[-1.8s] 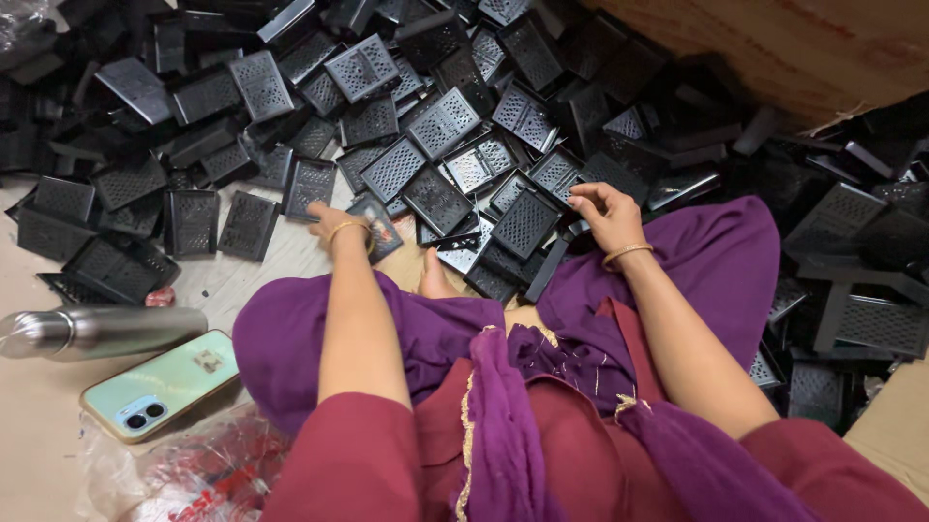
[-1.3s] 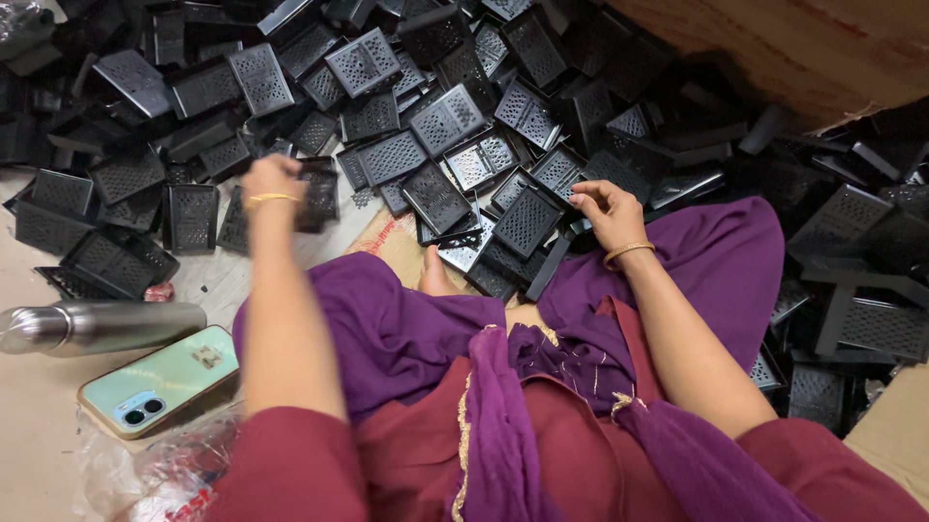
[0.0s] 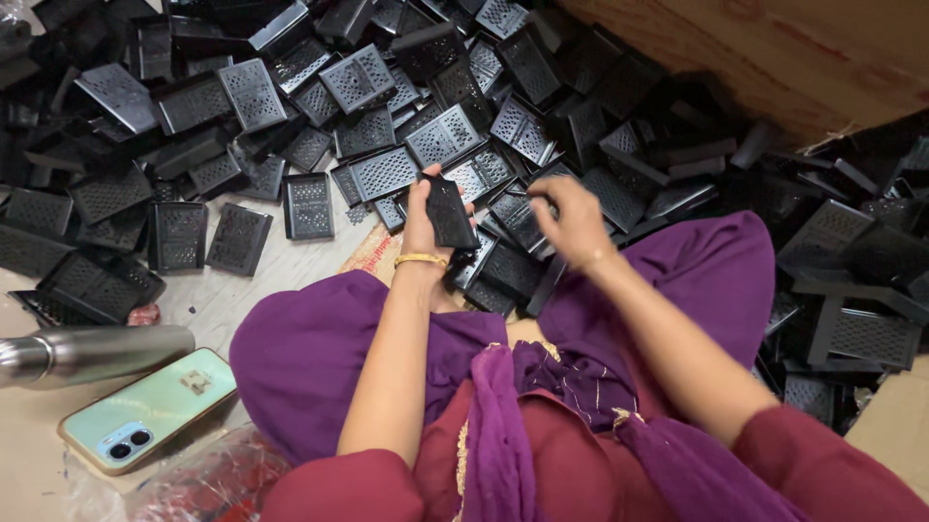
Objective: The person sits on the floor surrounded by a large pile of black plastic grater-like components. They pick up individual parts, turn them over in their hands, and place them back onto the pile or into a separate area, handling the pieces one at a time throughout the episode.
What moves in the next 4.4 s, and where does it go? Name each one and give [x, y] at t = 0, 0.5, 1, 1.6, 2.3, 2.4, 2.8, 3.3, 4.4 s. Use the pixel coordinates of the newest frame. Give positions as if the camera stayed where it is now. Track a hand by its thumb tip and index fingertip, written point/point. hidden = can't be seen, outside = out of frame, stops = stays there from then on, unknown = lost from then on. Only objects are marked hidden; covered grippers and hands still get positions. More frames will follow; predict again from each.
black perforated plastic plate: [449, 213] [467, 202] [481, 209] [459, 187] [519, 86] hidden hidden hidden hidden
black perforated plastic tray: hidden [550, 166] [479, 162] [462, 178] [517, 77] hidden hidden hidden hidden
black perforated plastic plate: [436, 220] [436, 220] [436, 220] [436, 220] [436, 220] [436, 220] [436, 220] [433, 219] [469, 191]
black perforated plastic tray: hidden hidden hidden hidden hidden hidden [549, 184] [551, 178] [510, 179]
left hand: [422, 180]/[437, 167] [457, 177]/[451, 157] [465, 182]/[466, 158] [433, 175]/[431, 152] [419, 169]/[430, 156] [415, 168]/[428, 156] [407, 176]/[411, 167] [453, 205]/[450, 195] [444, 180]/[449, 167]
right hand: [533, 202]/[534, 186] [541, 207]/[554, 142] [487, 173]/[501, 152] [478, 228]/[485, 177] [533, 133]/[542, 116] outside [532, 211]/[530, 204] [567, 203]/[554, 182] [506, 215]/[521, 157]

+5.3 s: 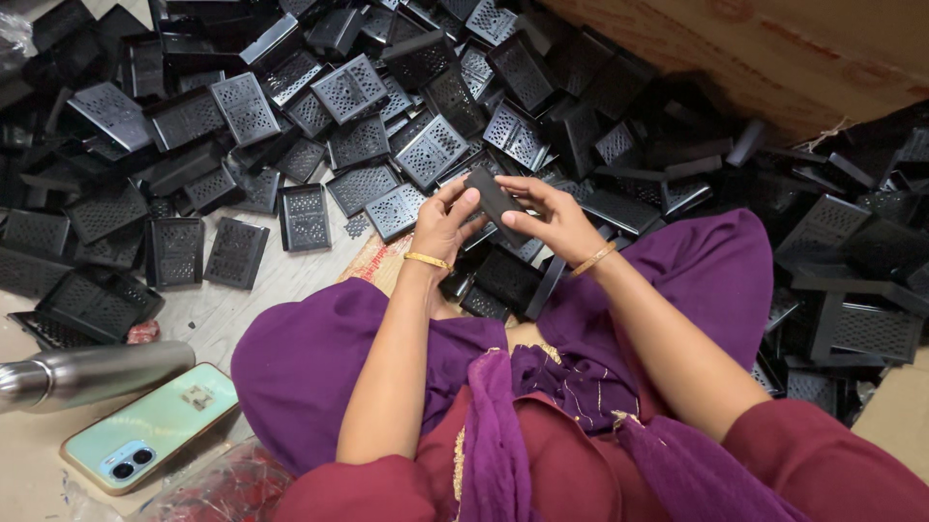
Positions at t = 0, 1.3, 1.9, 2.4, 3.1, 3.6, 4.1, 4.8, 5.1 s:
black perforated plastic plate: hidden hidden hidden [364, 141] [460, 188] [465, 185] [468, 183] [463, 183] [470, 160]
black perforated plastic tray: hidden hidden hidden [545, 190] [472, 185] [476, 172] [474, 176] [469, 176] [473, 153]
left hand: [472, 193]/[478, 177] [449, 181]/[466, 180] [396, 211]/[406, 182] [380, 164]/[370, 131] [444, 177]/[440, 161] [439, 162]/[465, 163] [434, 163]/[450, 156] [429, 165]/[445, 168] [418, 158]/[437, 159]
right hand: [507, 219]/[499, 181] [507, 227]/[508, 192] [490, 234]/[459, 176] [536, 203]/[558, 151] [492, 210]/[493, 178] [496, 195]/[496, 164] [483, 222]/[494, 174] [492, 210]/[491, 173] [489, 184]/[510, 164]

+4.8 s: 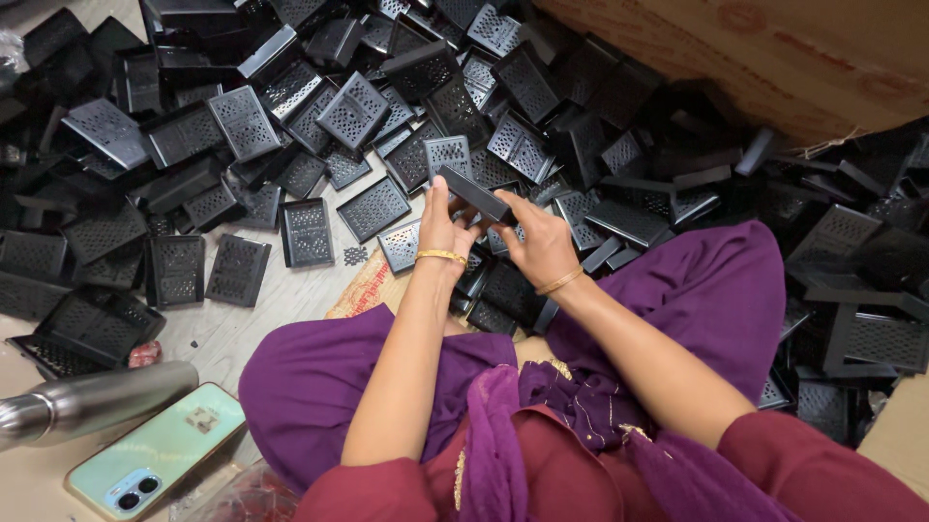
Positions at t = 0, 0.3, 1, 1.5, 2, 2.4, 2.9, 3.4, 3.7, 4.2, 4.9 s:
black perforated plastic plate: [470, 199] [478, 177] hidden hidden hidden hidden hidden hidden hidden hidden hidden
black perforated plastic tray: [476, 191] [481, 170] hidden hidden hidden hidden hidden hidden hidden hidden hidden
black perforated plastic plate: [374, 209] [374, 209] [381, 196] [424, 198] [468, 202] [470, 204] outside hidden hidden hidden hidden
black perforated plastic tray: hidden hidden [509, 213] [501, 229] [478, 192] [475, 195] outside hidden hidden hidden hidden
black perforated plastic plate: hidden hidden hidden [347, 171] [347, 171] [347, 171] [347, 171] [354, 168] [377, 198] [442, 199] [464, 208]
black perforated plastic tray: hidden hidden hidden hidden hidden hidden [519, 241] [519, 241] [506, 237] [512, 206] [472, 196]
left hand: [435, 180]/[451, 182] [423, 173]/[442, 172] [379, 191]/[365, 190] [380, 171]/[409, 154] [449, 188]/[461, 172] [436, 180]/[463, 182] [368, 205]/[357, 178] [363, 172]/[357, 157] [336, 185]/[351, 168] [403, 177]/[424, 168] [446, 184]/[462, 175]
right hand: [502, 227]/[501, 191] [498, 200]/[518, 180] [529, 213]/[534, 198] [492, 261]/[507, 217] [481, 229]/[479, 171] [496, 232]/[492, 189] [704, 27]/[704, 20] unknown

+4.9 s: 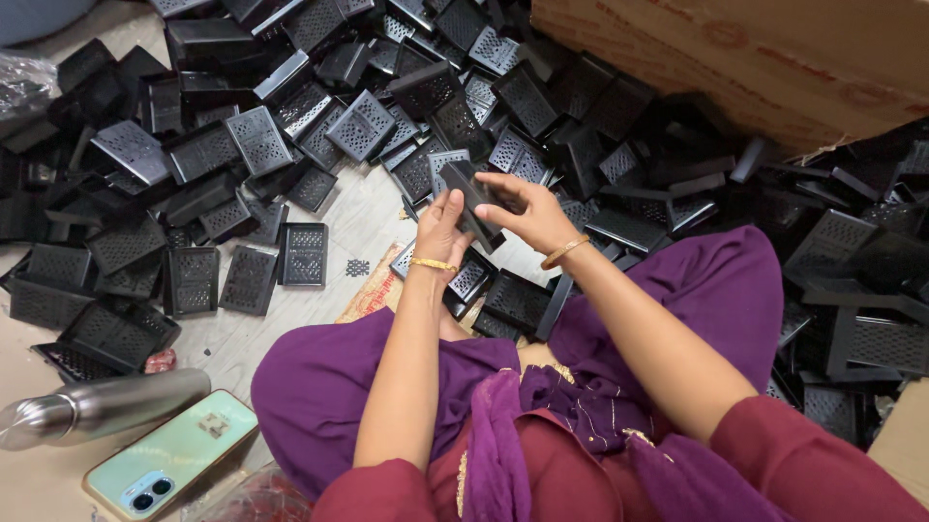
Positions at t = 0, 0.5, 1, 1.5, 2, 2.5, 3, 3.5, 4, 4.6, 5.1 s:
black perforated plastic plate: [467, 213] [463, 209] [633, 19] hidden hidden hidden hidden hidden hidden hidden hidden
black perforated plastic tray: [475, 200] [468, 202] [636, 15] hidden hidden hidden hidden hidden hidden hidden hidden
black perforated plastic tray: hidden hidden hidden hidden [549, 215] [555, 208] [535, 231] [528, 242] [526, 243] [533, 234] [486, 220]
black perforated plastic plate: hidden hidden hidden hidden hidden hidden hidden hidden hidden [377, 209] [470, 228]
black perforated plastic tray: [303, 254] [303, 254] [303, 254] [303, 254] [303, 254] [368, 269] hidden hidden hidden hidden hidden
black perforated plastic plate: [248, 281] [248, 281] [248, 281] [248, 281] [248, 281] [294, 278] hidden hidden hidden hidden hidden
black perforated plastic tray: [190, 281] [190, 281] [190, 281] [190, 281] [190, 281] [263, 245] [275, 260] stops
left hand: [450, 192]/[465, 184] [429, 188]/[444, 176] [411, 193]/[416, 189] [427, 203]/[428, 195] [228, 186]/[174, 186] [345, 205]/[315, 173] [431, 209]/[446, 196] [347, 201]/[336, 180] [406, 195]/[398, 171] [362, 202]/[338, 183] [453, 188]/[471, 176]
right hand: [481, 215]/[477, 179] [486, 238]/[485, 196] [664, 25]/[645, 36] [544, 177]/[562, 110] [559, 238]/[546, 184] [553, 238]/[552, 184] [517, 255]/[530, 197] [521, 270]/[522, 213] [521, 272]/[518, 215] [521, 260]/[535, 195] [482, 244]/[498, 185]

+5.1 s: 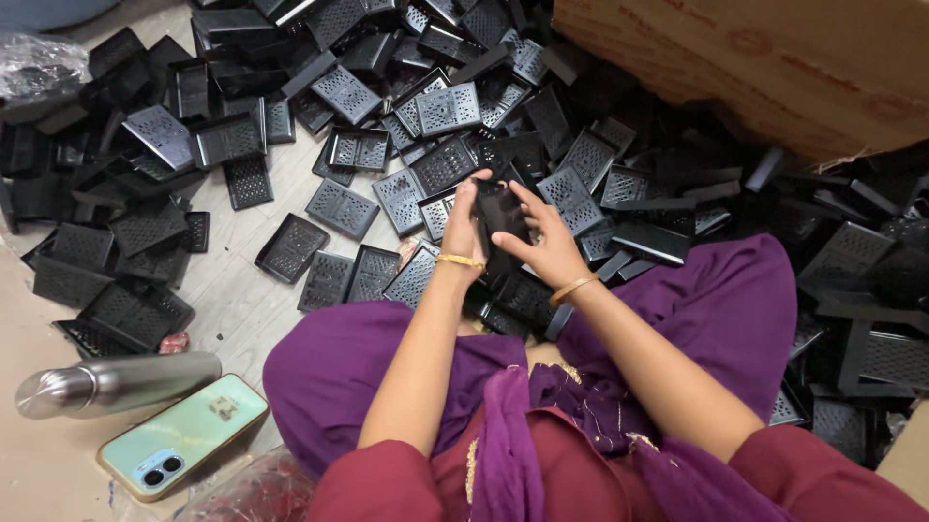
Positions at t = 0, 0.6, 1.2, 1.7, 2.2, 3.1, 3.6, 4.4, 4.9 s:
black perforated plastic tray: [502, 218] [508, 217] [513, 205] [505, 202] [680, 16] hidden hidden hidden hidden
black perforated plastic plate: [486, 225] [497, 224] [505, 212] [500, 209] [677, 24] hidden hidden hidden hidden
black perforated plastic tray: hidden hidden hidden hidden hidden [586, 195] [507, 220] [514, 198] [533, 140]
black perforated plastic plate: hidden hidden hidden hidden hidden [519, 142] [491, 215] [505, 204] [529, 147]
left hand: [472, 184]/[489, 173] [491, 196]/[492, 171] [486, 189]/[490, 168] [471, 185]/[483, 173] [465, 191]/[476, 188] [523, 154]/[518, 134] [477, 194]/[502, 195] [489, 192]/[489, 168] [467, 188]/[470, 173]
right hand: [497, 240]/[516, 183] [513, 222]/[519, 183] [510, 241]/[518, 188] [516, 235]/[522, 196] [686, 44]/[698, 42] [569, 214]/[594, 165] [499, 249]/[513, 190] [514, 240]/[523, 186] [551, 176]/[572, 178]

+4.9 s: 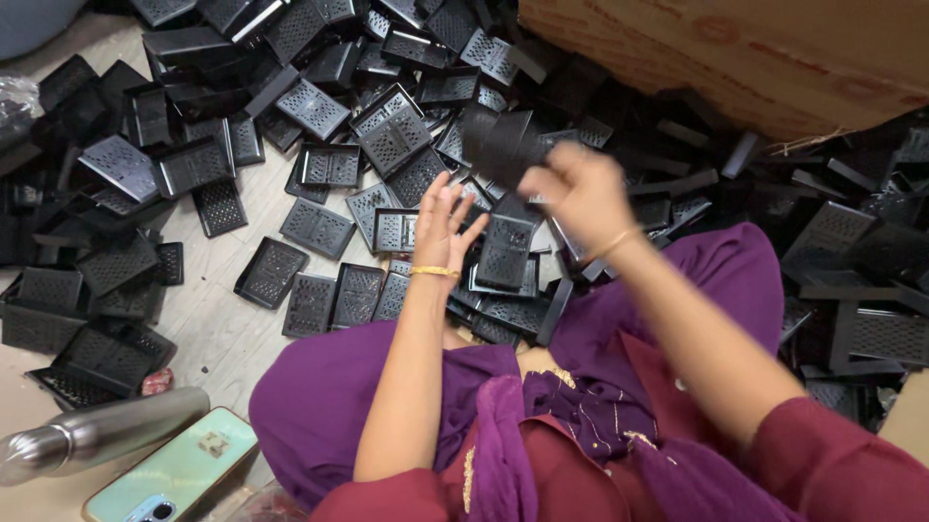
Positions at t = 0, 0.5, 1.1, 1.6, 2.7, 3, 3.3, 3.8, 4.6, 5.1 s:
black perforated plastic plate: hidden hidden hidden [427, 84] [457, 224] [450, 212] [466, 222] [462, 216] [517, 153] hidden
black perforated plastic tray: hidden hidden hidden hidden [546, 158] [530, 169] [471, 192] [468, 209] [519, 145] hidden
left hand: [444, 196]/[447, 180] [441, 151]/[450, 139] [454, 133]/[466, 130] [441, 125]/[425, 87] [462, 252]/[448, 200] [445, 213]/[446, 192] [467, 218]/[470, 199] [447, 207]/[460, 201] [426, 176]/[420, 168] [454, 161]/[445, 151]
right hand: [527, 180]/[549, 180] outside outside outside [548, 189]/[545, 145] [525, 199]/[538, 152] [475, 217]/[477, 175] [472, 253]/[478, 198] [530, 135]/[522, 119] [488, 281]/[505, 212]

